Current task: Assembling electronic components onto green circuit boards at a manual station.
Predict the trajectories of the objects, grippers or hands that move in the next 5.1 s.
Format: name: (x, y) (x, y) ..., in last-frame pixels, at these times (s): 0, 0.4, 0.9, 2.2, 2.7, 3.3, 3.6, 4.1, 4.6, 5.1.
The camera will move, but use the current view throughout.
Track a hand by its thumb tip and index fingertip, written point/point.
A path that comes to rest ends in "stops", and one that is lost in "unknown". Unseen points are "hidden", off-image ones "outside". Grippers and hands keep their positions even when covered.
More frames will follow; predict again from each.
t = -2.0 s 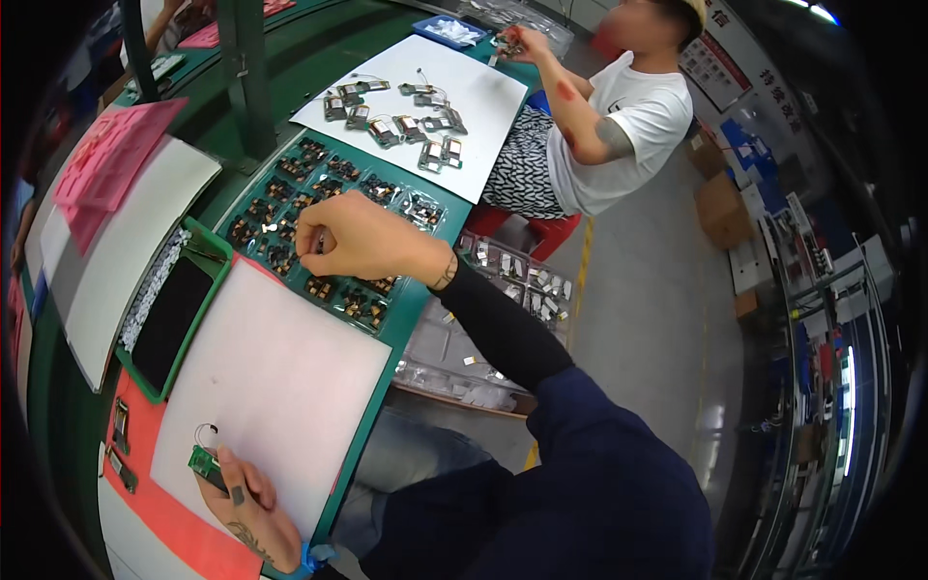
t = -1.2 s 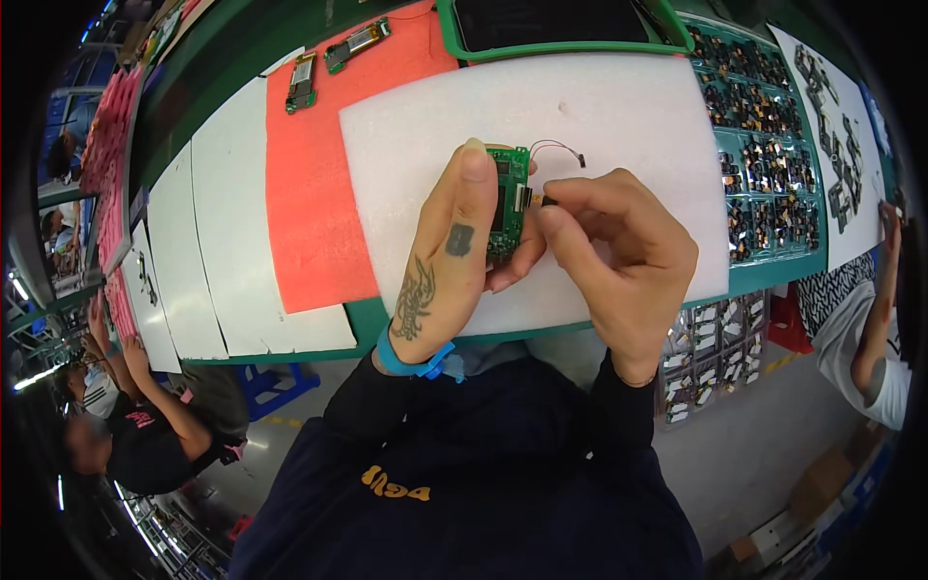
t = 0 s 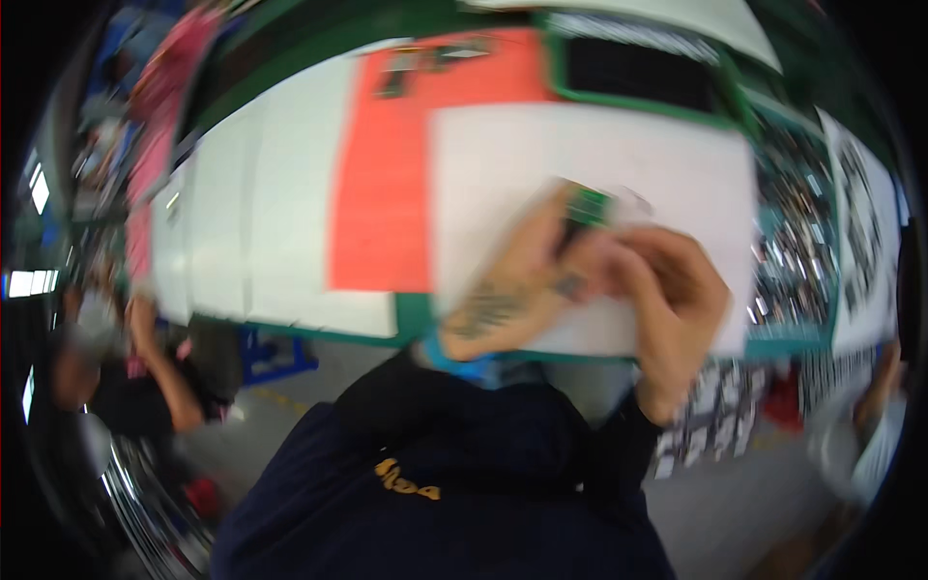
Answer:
green circuit board with battery and wire: (583, 217) (285, 137) (195, 192) (223, 208) stops
green circuit board with battery and wire: hidden hidden hidden hidden hidden (749, 303) (703, 220) (680, 208) (694, 237) (684, 232)
left hand: (625, 230)/(616, 229) (302, 138)/(296, 136) (198, 190)/(197, 174) (649, 325)/(667, 304) (666, 328)/(681, 305) (676, 215)/(686, 224) (658, 196)/(664, 206) (647, 200)/(642, 220) (659, 227)/(650, 243) (650, 218)/(648, 253)
right hand: (632, 260)/(641, 230) (715, 345)/(700, 344) (859, 256)/(852, 248) unknown

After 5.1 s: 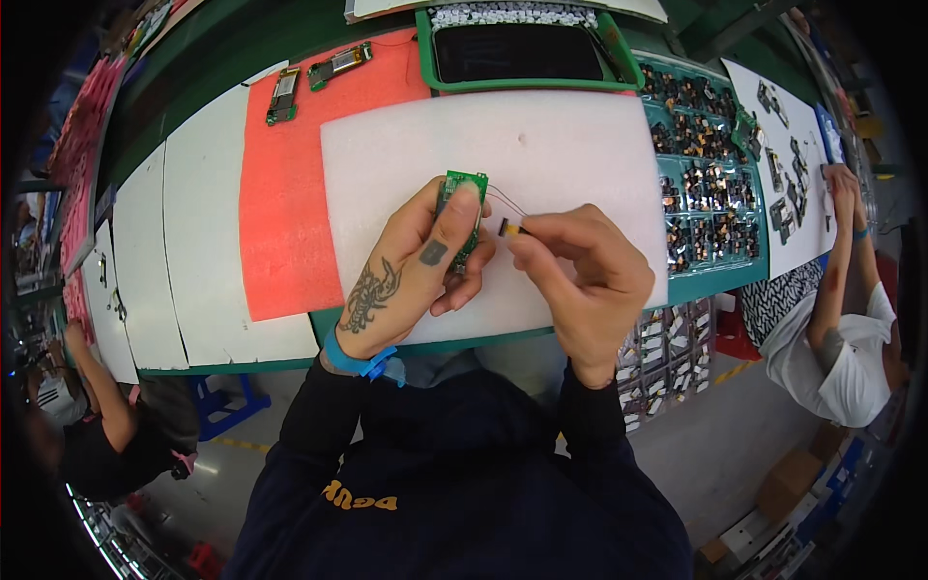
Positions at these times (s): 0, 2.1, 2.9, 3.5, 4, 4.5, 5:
green circuit board with battery and wire: (461, 217) (125, 248) stops
green circuit board with battery and wire: (747, 132) (753, 126) (802, 110) (842, 82) (506, 90) (569, 87) (405, 167)
green circuit board with battery and wire: hidden hidden (765, 147) (690, 142) (478, 199) (440, 188) (440, 188)
green circuit board with battery and wire: hidden hidden (779, 171) (762, 153) (525, 266) (498, 252) (498, 252)
left hand: (477, 194)/(491, 228) (346, 303)/(350, 264) (530, 308)/(550, 266) (546, 269)/(534, 175) (524, 203)/(533, 195) (400, 158)/(369, 115) (412, 163)/(424, 117)
right hand: (515, 256)/(526, 230) (766, 121)/(773, 124) (816, 142)/(806, 132) (867, 139)/(847, 107) (559, 130)/(552, 86) (621, 146)/(622, 102) (635, 183)/(625, 172)

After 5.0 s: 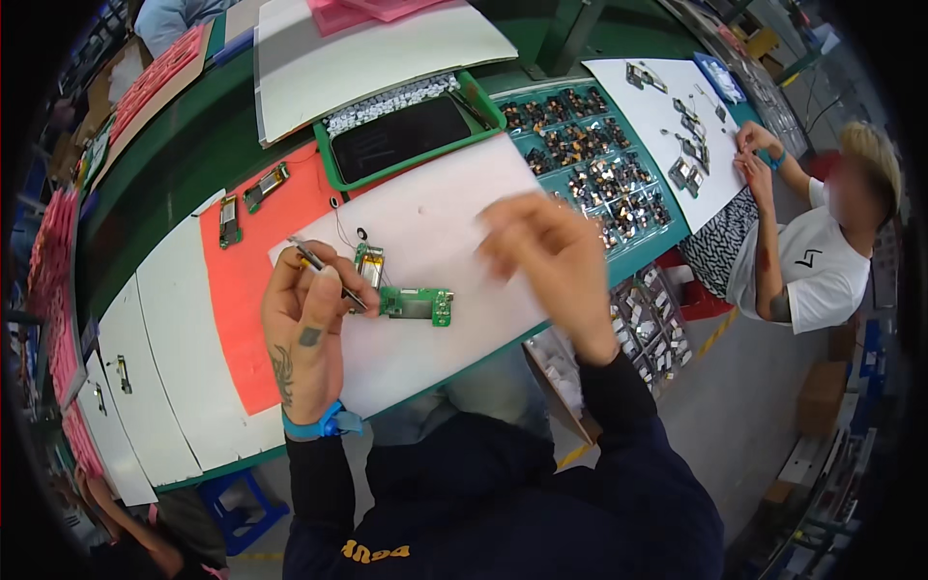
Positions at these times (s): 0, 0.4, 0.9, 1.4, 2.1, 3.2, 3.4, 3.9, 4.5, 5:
green circuit board with battery and wire: (328, 274) (286, 285) (215, 340) (282, 304) (284, 263) (335, 234) (340, 232) (349, 238) (365, 242) (306, 278)
small black module with orange ribbon: hidden hidden hidden (523, 147) (424, 262) (411, 269) (412, 268) (417, 271) (422, 271) (393, 280)
left hand: (325, 276)/(327, 238) (348, 279)/(346, 263) (366, 284)/(366, 258) (324, 267)/(351, 243) (392, 259)/(395, 250) (371, 246)/(411, 251) (378, 247)/(414, 248) (383, 250)/(415, 249) (388, 253)/(419, 251) (360, 263)/(389, 263)
right hand: (493, 227)/(484, 222) (528, 158)/(522, 150) (547, 170)/(542, 159) (529, 168)/(527, 157) (429, 286)/(432, 262) (420, 286)/(415, 265) (422, 286)/(417, 265) (426, 288)/(422, 268) (431, 291)/(426, 268) (404, 297)/(396, 276)

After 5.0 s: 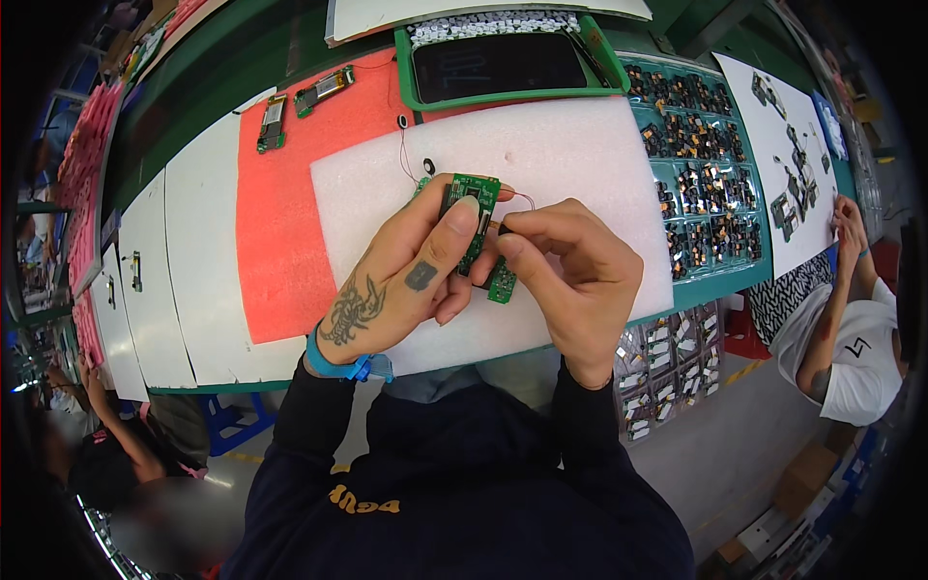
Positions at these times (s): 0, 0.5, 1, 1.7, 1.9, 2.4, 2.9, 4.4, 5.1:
green circuit board with battery and wire: (470, 220) (440, 296) (131, 249) (129, 326) stops
green circuit board with battery and wire: hidden hidden (425, 269) (425, 269) (458, 241) (454, 264) (404, 222) (397, 208) (408, 220)
green circuit board with battery and wire: (499, 281) (499, 281) (499, 281) (510, 278) (527, 239) (540, 274) (554, 237) (531, 203) (531, 203)
small black module with orange ribbon: hidden hidden hidden hidden hidden hidden hidden (611, 172) (458, 223)
left hand: (471, 199)/(499, 208) (496, 291)/(483, 287) (151, 246)/(138, 234) (436, 258)/(414, 225) (462, 244)/(438, 213) (457, 268)/(444, 229) (394, 186)/(449, 171) (421, 194)/(438, 205) (406, 187)/(459, 206)
right hand: (506, 253)/(507, 226) (531, 299)/(528, 266) (600, 322)/(592, 335) (506, 295)/(498, 243) (523, 280)/(535, 224) (547, 299)/(546, 251) (534, 261)/(548, 222) (621, 182)/(622, 165) (465, 244)/(465, 219)

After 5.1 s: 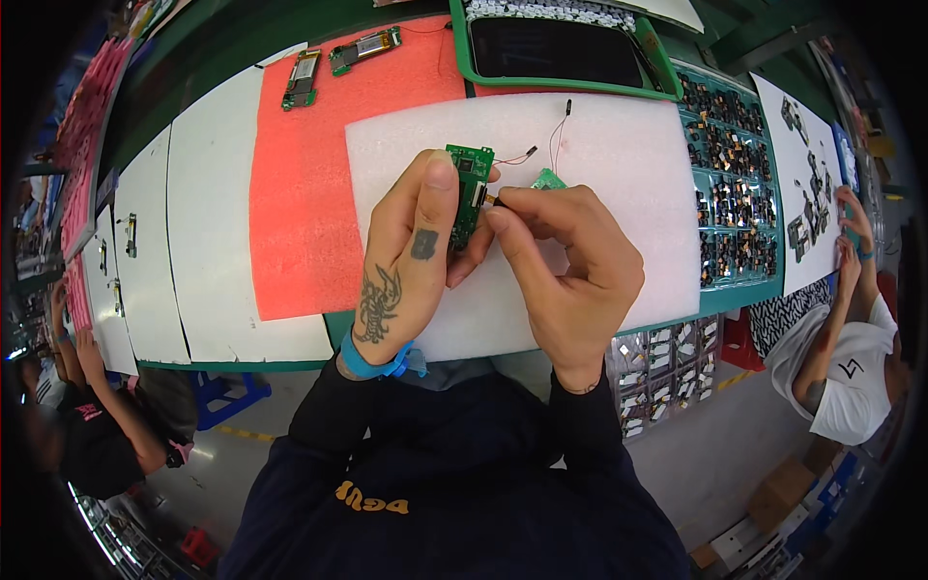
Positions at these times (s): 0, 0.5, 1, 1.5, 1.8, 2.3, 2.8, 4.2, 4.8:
green circuit board with battery and wire: (467, 193) (481, 194) (449, 211) hidden hidden hidden hidden (100, 273) (100, 273)
green circuit board with battery and wire: (552, 188) (552, 188) (578, 235) (575, 211) (575, 206) (464, 192) (500, 160) (486, 237) (499, 246)
small black module with orange ribbon: (494, 202) (520, 193) hidden hidden hidden hidden hidden hidden hidden
left hand: (444, 155)/(496, 183) (491, 160)/(525, 185) (416, 261)/(402, 241) (119, 226)/(119, 209) (112, 245)/(116, 226) (478, 167)/(504, 150) (526, 163)/(531, 147) (478, 190)/(520, 220) (494, 194)/(520, 226)
right hand: (500, 225)/(505, 198) (524, 220)/(529, 194) (547, 285)/(538, 254) (572, 251)/(593, 203) (590, 233)/(629, 170) (714, 181)/(725, 162) (746, 145)/(744, 144) (513, 257)/(522, 237) (521, 265)/(527, 242)

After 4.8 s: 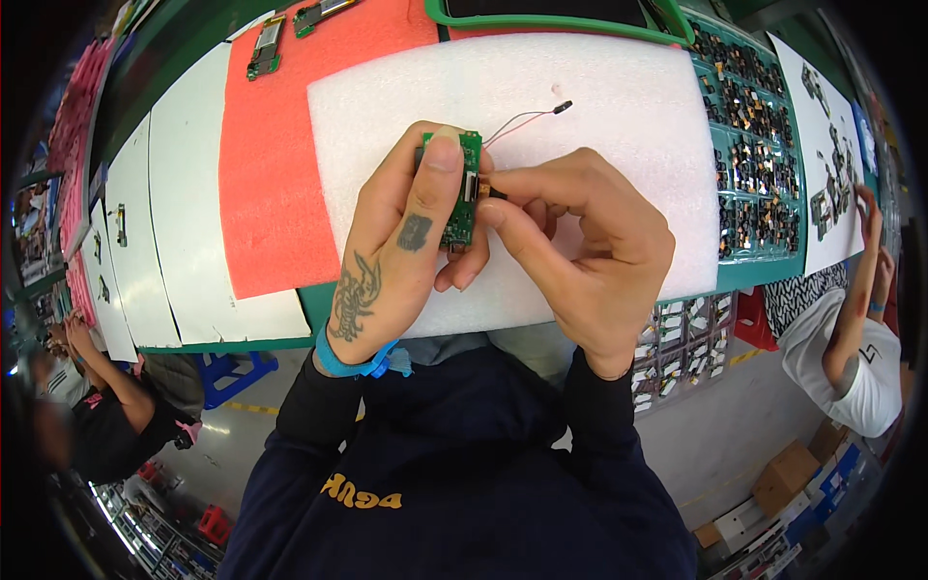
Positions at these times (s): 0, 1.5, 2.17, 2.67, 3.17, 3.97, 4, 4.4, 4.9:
green circuit board with battery and wire: (457, 188) (104, 236) (95, 255) hidden hidden (86, 282) stops
green circuit board with battery and wire: hidden hidden (844, 183) (825, 195) (842, 201) (453, 101) (451, 100) (444, 112) (442, 118)
small black module with orange ribbon: hidden hidden hidden hidden hidden (746, 63) (741, 60) (734, 58) (726, 57)
left hand: (448, 124)/(494, 166) (166, 183)/(166, 175) (99, 234)/(96, 227) (163, 258)/(169, 218) (325, 264)/(312, 160) (460, 73)/(490, 85) (461, 70)/(489, 82) (498, 103)/(500, 113) (495, 107)/(497, 119)
right hand: (496, 215)/(500, 185) (592, 225)/(575, 213) (838, 170)/(838, 164) (830, 175)/(835, 191) (848, 202)/(839, 196) (755, 82)/(754, 83) (752, 75)/(752, 77) (727, 74)/(727, 73) (730, 83)/(727, 77)

